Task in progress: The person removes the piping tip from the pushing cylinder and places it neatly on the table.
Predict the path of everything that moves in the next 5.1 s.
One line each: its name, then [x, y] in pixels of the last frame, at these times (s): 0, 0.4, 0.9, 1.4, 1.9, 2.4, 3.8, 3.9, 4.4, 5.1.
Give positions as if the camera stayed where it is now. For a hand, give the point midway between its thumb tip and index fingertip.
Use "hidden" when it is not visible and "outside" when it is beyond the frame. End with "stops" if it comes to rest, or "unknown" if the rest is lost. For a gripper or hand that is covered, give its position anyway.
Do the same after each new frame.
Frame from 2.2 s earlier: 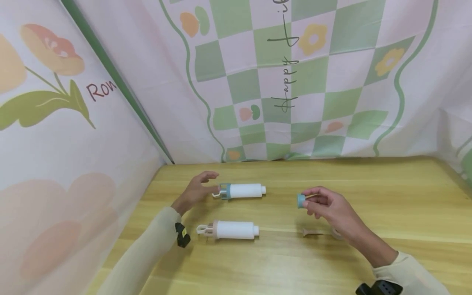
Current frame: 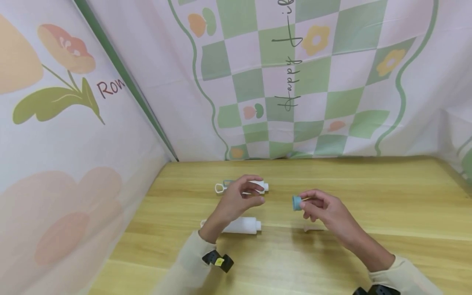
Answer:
blue coupler ring: [296, 203] [296, 204] [295, 205] [291, 206] [293, 207] [287, 202] [291, 207] [291, 207] [291, 208] [287, 205]
blue piping tip: hidden hidden hidden hidden hidden [296, 205] [292, 207] [292, 207] [290, 206] [282, 204]
left hand: [273, 189] [285, 193] [297, 201] [298, 205] [300, 207] [295, 202] [298, 206] [298, 206] [297, 207] [294, 204]

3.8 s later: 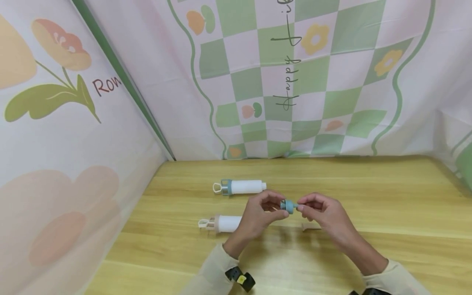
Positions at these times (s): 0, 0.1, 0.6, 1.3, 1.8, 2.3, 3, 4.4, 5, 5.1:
blue coupler ring: [290, 206] [290, 206] [289, 207] [286, 204] [285, 204] [284, 206] [286, 207] [303, 200] [312, 195] [314, 194]
blue piping tip: [291, 206] [291, 206] [288, 206] [281, 203] [279, 204] [278, 204] [279, 206] [287, 201] [291, 198] [292, 197]
right hand: [308, 205] [308, 205] [306, 206] [302, 198] [297, 200] [296, 201] [298, 202] [314, 196] [322, 190] [323, 188]

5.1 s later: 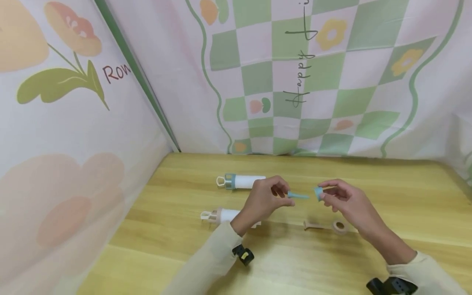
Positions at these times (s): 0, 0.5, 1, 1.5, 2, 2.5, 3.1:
blue coupler ring: [319, 193] [329, 189] [334, 185] [334, 189] [331, 191] stops
blue piping tip: [297, 196] [302, 180] [307, 173] [310, 180] [310, 188] stops
left hand: [302, 197] [307, 181] [313, 176] [315, 182] [315, 189] stops
right hand: [330, 189] [339, 184] [342, 181] [341, 186] [338, 190] [336, 192] [336, 193]

